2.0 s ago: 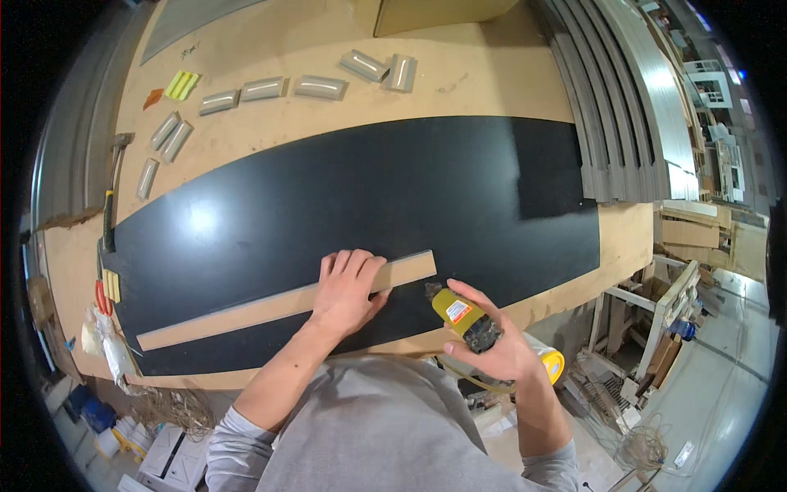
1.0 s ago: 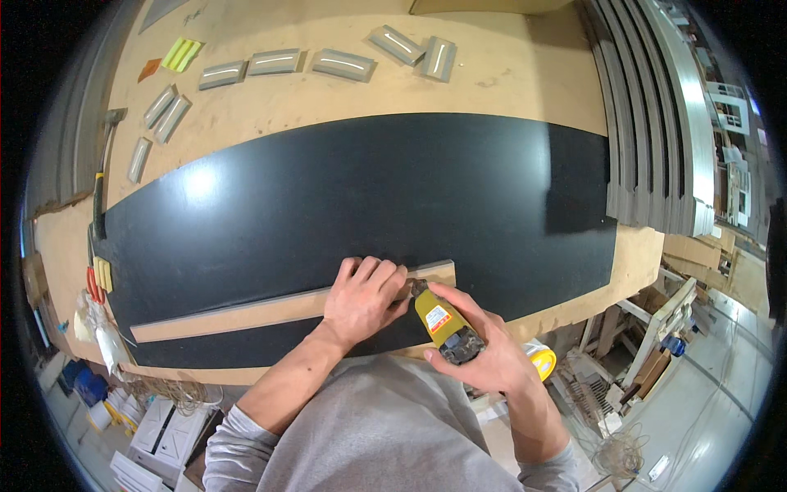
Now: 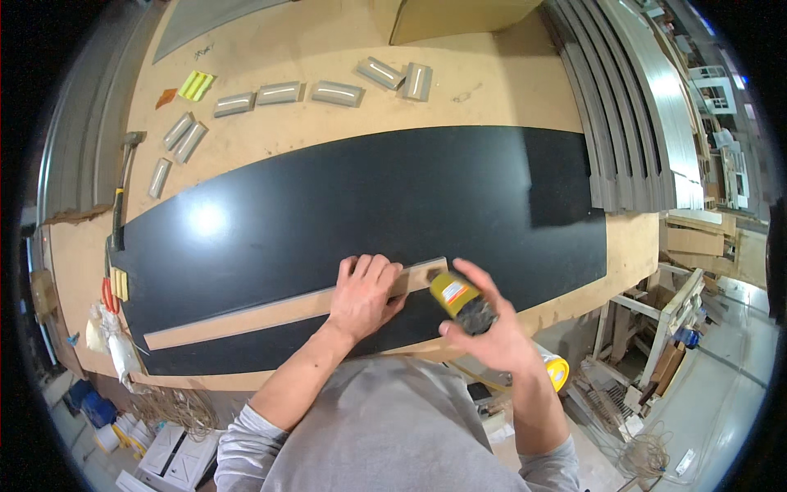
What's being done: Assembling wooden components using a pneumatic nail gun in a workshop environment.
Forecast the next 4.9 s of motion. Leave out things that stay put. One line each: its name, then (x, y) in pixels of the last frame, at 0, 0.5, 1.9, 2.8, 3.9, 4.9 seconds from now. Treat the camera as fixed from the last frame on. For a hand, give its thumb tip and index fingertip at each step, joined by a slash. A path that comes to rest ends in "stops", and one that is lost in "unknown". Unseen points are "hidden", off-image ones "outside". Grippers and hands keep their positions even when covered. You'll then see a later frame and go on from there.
yellow pneumatic nail gun: (461, 303) (521, 245) stops
long gray and tan wooden strip: (293, 309) (288, 282) (280, 280) (248, 302) (272, 324) (265, 322)
small rounded wooden block: (159, 177) (159, 177) (159, 177) (336, 283) (421, 240) (427, 290)
left hand: (399, 300)/(400, 270) (297, 289)/(279, 283) (238, 294)/(255, 309) (334, 300)/(321, 281) (357, 342)/(355, 319) (379, 316)/(376, 285)
right hand: (443, 329)/(456, 263) (473, 292)/(499, 258) (408, 282)/(411, 260) (360, 296)/(360, 268) (447, 275)/(446, 259) (434, 308)/(434, 280)

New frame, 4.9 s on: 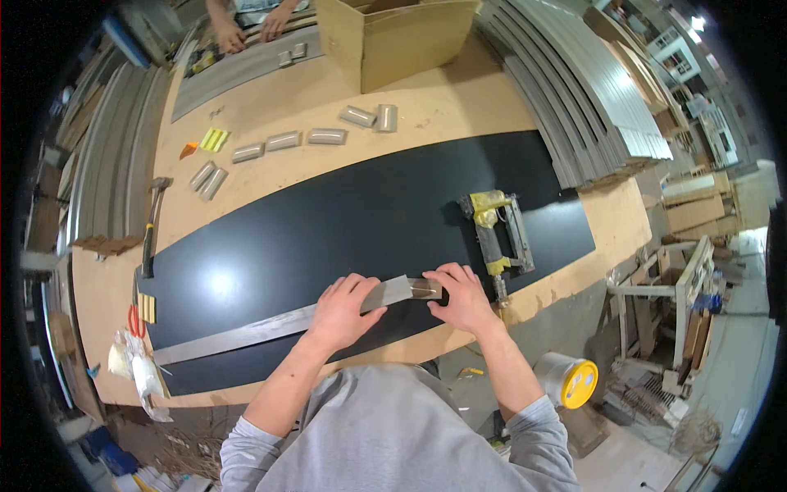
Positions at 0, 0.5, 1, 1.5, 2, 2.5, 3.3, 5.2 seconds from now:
long gray and tan wooden strip: (283, 326) (289, 330) (297, 323) (302, 323) (304, 316) stops
left hand: (383, 311)/(377, 285) (391, 327)/(382, 302) (391, 316)/(389, 289) (388, 317)/(390, 290) (388, 308)/(390, 282) (385, 308)/(389, 281) (393, 309)/(392, 283) (381, 313)/(378, 289)
right hand: (434, 305)/(429, 279) (428, 313)/(419, 286) (422, 313)/(416, 285) (420, 312)/(416, 287) (418, 305)/(417, 282) (408, 305)/(418, 293) (426, 303)/(418, 282) (413, 305)/(422, 295)

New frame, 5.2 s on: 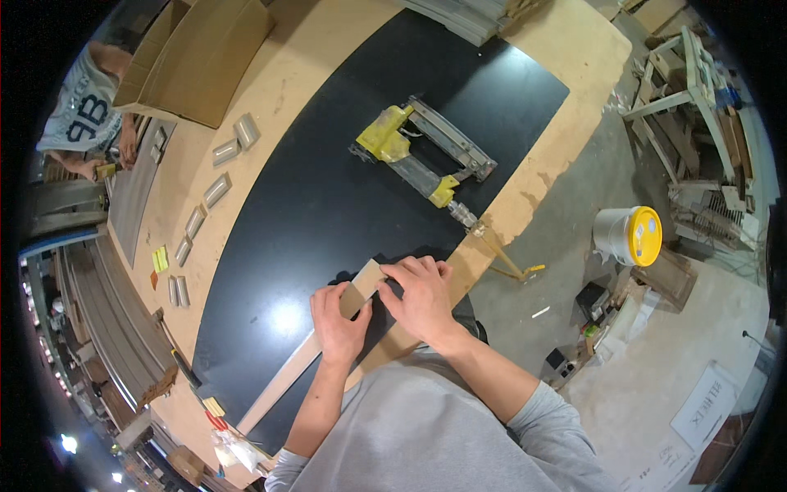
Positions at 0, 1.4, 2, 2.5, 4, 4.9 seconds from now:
yellow pneumatic nail gun: (421, 150) (421, 249) (432, 261) (431, 256) (417, 270) (424, 156)
long gray and tan wooden strip: (307, 351) (306, 354) (304, 356) (305, 356) (304, 358) (316, 377)
left hand: (365, 304)/(346, 286) (387, 286)/(367, 270) (385, 287)/(365, 271) (385, 287)/(365, 270) (385, 289)/(365, 276) (367, 342)/(355, 328)
right hand: (382, 285)/(384, 269) (401, 282)/(375, 240) (411, 300)/(388, 253) (402, 299)/(386, 248) (391, 319)/(373, 269) (402, 272)/(371, 242)

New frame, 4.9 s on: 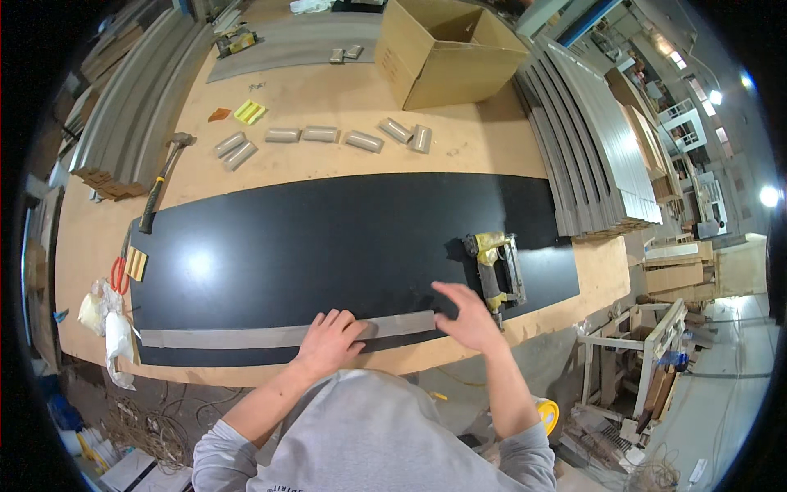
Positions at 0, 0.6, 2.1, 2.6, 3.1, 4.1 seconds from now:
long gray and tan wooden strip: (285, 336) (297, 323) (356, 260) (461, 207) (479, 204) (566, 130)
left hand: (357, 344)/(362, 327) (298, 336)/(289, 310) (351, 256)/(344, 251) (467, 202)/(492, 229) (492, 228)/(495, 230) (388, 285)/(380, 266)
right hand: (439, 318)/(437, 284) (435, 314)/(433, 289) (456, 375)/(449, 366) (498, 355)/(498, 343) (517, 336)/(512, 328) (572, 212)/(585, 199)

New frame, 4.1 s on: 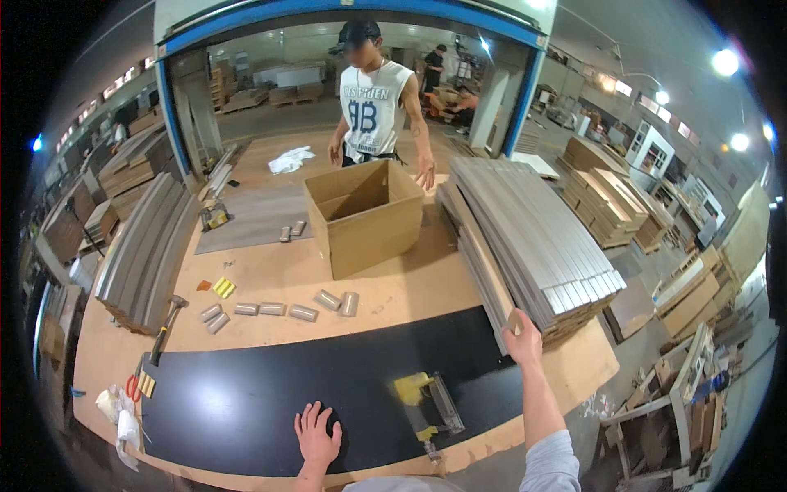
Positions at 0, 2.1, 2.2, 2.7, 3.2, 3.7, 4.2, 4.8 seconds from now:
long gray and tan wooden strip: hidden hidden hidden hidden (124, 242) (116, 255) (118, 301) (233, 424)
left hand: (338, 426)/(329, 411) (349, 448)/(350, 433) (316, 450)/(318, 438) (170, 351)/(165, 343) (120, 288)/(117, 284) (120, 336)/(118, 329) (165, 426)/(158, 417) outside/(190, 481)
right hand: (505, 329)/(519, 310) (377, 393)/(392, 374) (333, 412)/(346, 391) (297, 430)/(305, 412) (302, 432)/(311, 414) (300, 428)/(309, 412) (281, 400)/(292, 386) (265, 366)/(261, 360)

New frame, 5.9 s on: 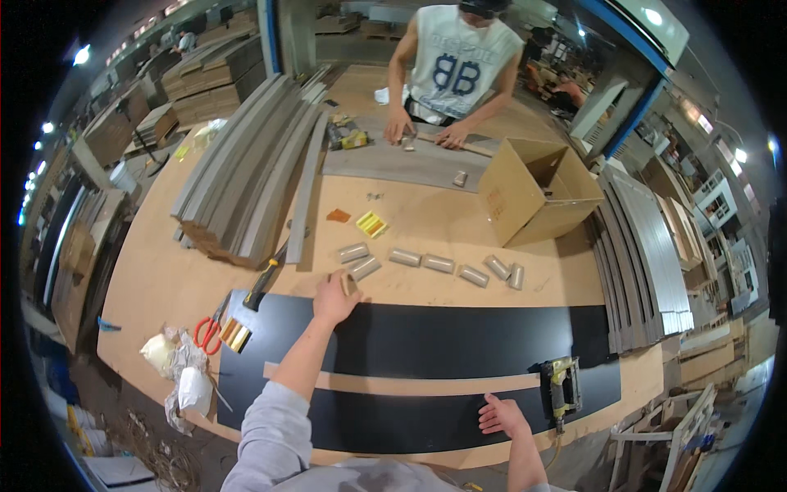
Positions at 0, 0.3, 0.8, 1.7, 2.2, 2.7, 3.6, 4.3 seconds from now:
long gray and tan wooden strip: (403, 386) (403, 386) (403, 386) (426, 378) (396, 377) (385, 380) (394, 388) (420, 398)
small rounded wooden block: (364, 267) (364, 271) (463, 373) (555, 400) (538, 398) (533, 401) (538, 392) (537, 406)
left hand: (361, 298)/(345, 278) (355, 281)/(341, 267) (446, 384)/(434, 371) (490, 390)/(492, 367) (456, 390)/(460, 371) (456, 391)/(460, 371) (466, 399)/(470, 381) (498, 411)/(504, 393)
right hand: (489, 395)/(483, 414) (479, 392)/(472, 413) (526, 390)/(518, 392) (546, 398)/(534, 392) (532, 388)/(522, 391) (522, 407)/(525, 388) (523, 406)/(532, 386) (514, 413)/(520, 393)

